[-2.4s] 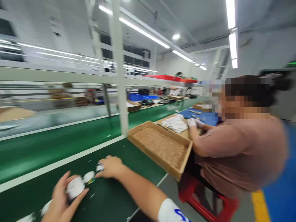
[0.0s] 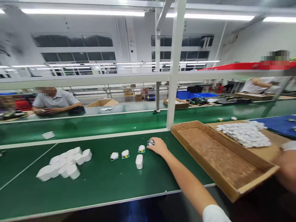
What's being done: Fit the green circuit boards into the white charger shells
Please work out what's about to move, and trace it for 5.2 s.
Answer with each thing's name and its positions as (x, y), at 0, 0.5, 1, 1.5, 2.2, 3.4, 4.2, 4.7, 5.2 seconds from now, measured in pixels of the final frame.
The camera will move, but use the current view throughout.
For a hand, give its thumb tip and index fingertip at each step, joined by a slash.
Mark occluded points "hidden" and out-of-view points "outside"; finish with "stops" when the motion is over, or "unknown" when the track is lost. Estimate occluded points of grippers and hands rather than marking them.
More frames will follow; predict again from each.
white charger shell: (139, 162) (142, 162) (140, 152) (140, 156) (138, 150) (140, 157) stops
green circuit board: (151, 143) (151, 144) (146, 143) (142, 149) (143, 146) (140, 153) (138, 153) stops
black tweezers: (151, 142) (152, 143) (150, 139) (150, 141) (150, 143) (145, 153) (144, 156) (144, 157) (143, 160)
right hand: (148, 147)/(149, 143) (149, 144)/(149, 141) (144, 141)/(144, 139) (140, 155)/(141, 144) (142, 148)/(142, 141) (139, 157)/(136, 148) stops

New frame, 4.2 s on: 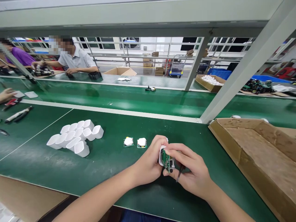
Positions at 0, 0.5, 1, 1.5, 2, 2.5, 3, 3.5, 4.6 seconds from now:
white charger shell: (162, 155) (163, 157) (162, 157) (164, 157) (164, 159) (164, 152) (162, 151) (162, 152) (160, 148)
green circuit board: (167, 160) (167, 162) (166, 164) (171, 162) (167, 162) (165, 152) (163, 152) (164, 152) (161, 148)
black tweezers: (180, 172) (179, 174) (177, 180) (186, 178) (178, 176) (180, 150) (185, 141) (198, 150) (202, 172)
left hand: (167, 165)/(171, 151) (167, 165)/(170, 154) (164, 167)/(170, 154) (166, 165)/(169, 151) (161, 169)/(172, 155) (163, 157)/(170, 148) (166, 156)/(163, 144) (162, 162)/(168, 151) (168, 155)/(163, 144)
right hand: (166, 166)/(165, 153) (169, 165)/(163, 156) (167, 165)/(163, 157) (168, 168)/(170, 156) (167, 166)/(164, 153) (163, 157)/(163, 140) (180, 133)/(175, 142) (182, 141)/(178, 147) (184, 161)/(176, 160)

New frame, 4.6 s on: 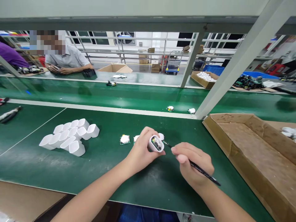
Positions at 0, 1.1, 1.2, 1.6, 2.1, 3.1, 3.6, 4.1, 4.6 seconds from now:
white charger shell: (156, 144) (42, 98) stops
black tweezers: (193, 165) (178, 139) (177, 129) (175, 106) (205, 154) hidden hidden hidden (202, 139)
green circuit board with white top: (170, 109) (158, 107) (157, 107) (152, 122) (151, 124) stops
green circuit board with white top: (191, 111) (191, 111) (191, 111) (172, 107) (177, 133) stops
left hand: (163, 150)/(159, 140) (161, 109)/(158, 105) (161, 108)/(158, 106) (159, 118)/(158, 111) (36, 155)/(95, 105) unknown
right hand: (177, 155)/(170, 154) (174, 128)/(169, 126) (175, 120)/(174, 117) (171, 108)/(171, 107) (197, 143)/(182, 140) unknown

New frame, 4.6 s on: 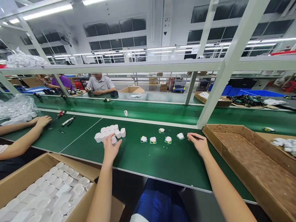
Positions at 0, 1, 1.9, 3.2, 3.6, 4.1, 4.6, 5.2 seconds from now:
black tweezers: (196, 137) (170, 141) (185, 132) (181, 132) (177, 135) (176, 135) (173, 135) (175, 133)
white charger shell: (114, 140) hidden (166, 139) (162, 136) (165, 139) (166, 140) (165, 141) (168, 140)
green circuit board: (168, 140) (168, 141) (178, 136) (174, 133) (169, 138) stops
left hand: (120, 138)/(115, 133) (161, 134)/(167, 126) (167, 146)/(169, 128) (170, 139)/(163, 132) (170, 145)/(170, 133) (171, 144)/(171, 133) (168, 143)/(171, 134) (168, 142)/(171, 135)
right hand: (186, 132)/(187, 132) (166, 143)/(166, 138) (178, 125)/(176, 129) (171, 135)/(172, 128) (166, 142)/(166, 132) (167, 141)/(166, 132) (165, 143)/(164, 131) (169, 134)/(167, 129)

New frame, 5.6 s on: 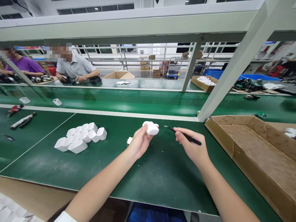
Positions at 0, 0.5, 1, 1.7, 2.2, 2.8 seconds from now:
black tweezers: (185, 136) (177, 147) (191, 142) (163, 139) (162, 137) hidden
white charger shell: (151, 128) (153, 130) (151, 132) (157, 141) stops
green circuit board: (161, 140) (156, 136) (152, 132) (158, 141) stops
left hand: (148, 121)/(152, 122) (149, 122)/(155, 126) (162, 139)/(154, 123) (163, 147)/(160, 141) (161, 146)/(159, 139) (159, 145)/(159, 141)
right hand: (176, 131)/(172, 130) (166, 144)/(161, 144) (182, 136)/(176, 135) (175, 142)/(164, 141) (176, 140)/(165, 136) (172, 147)/(164, 145)

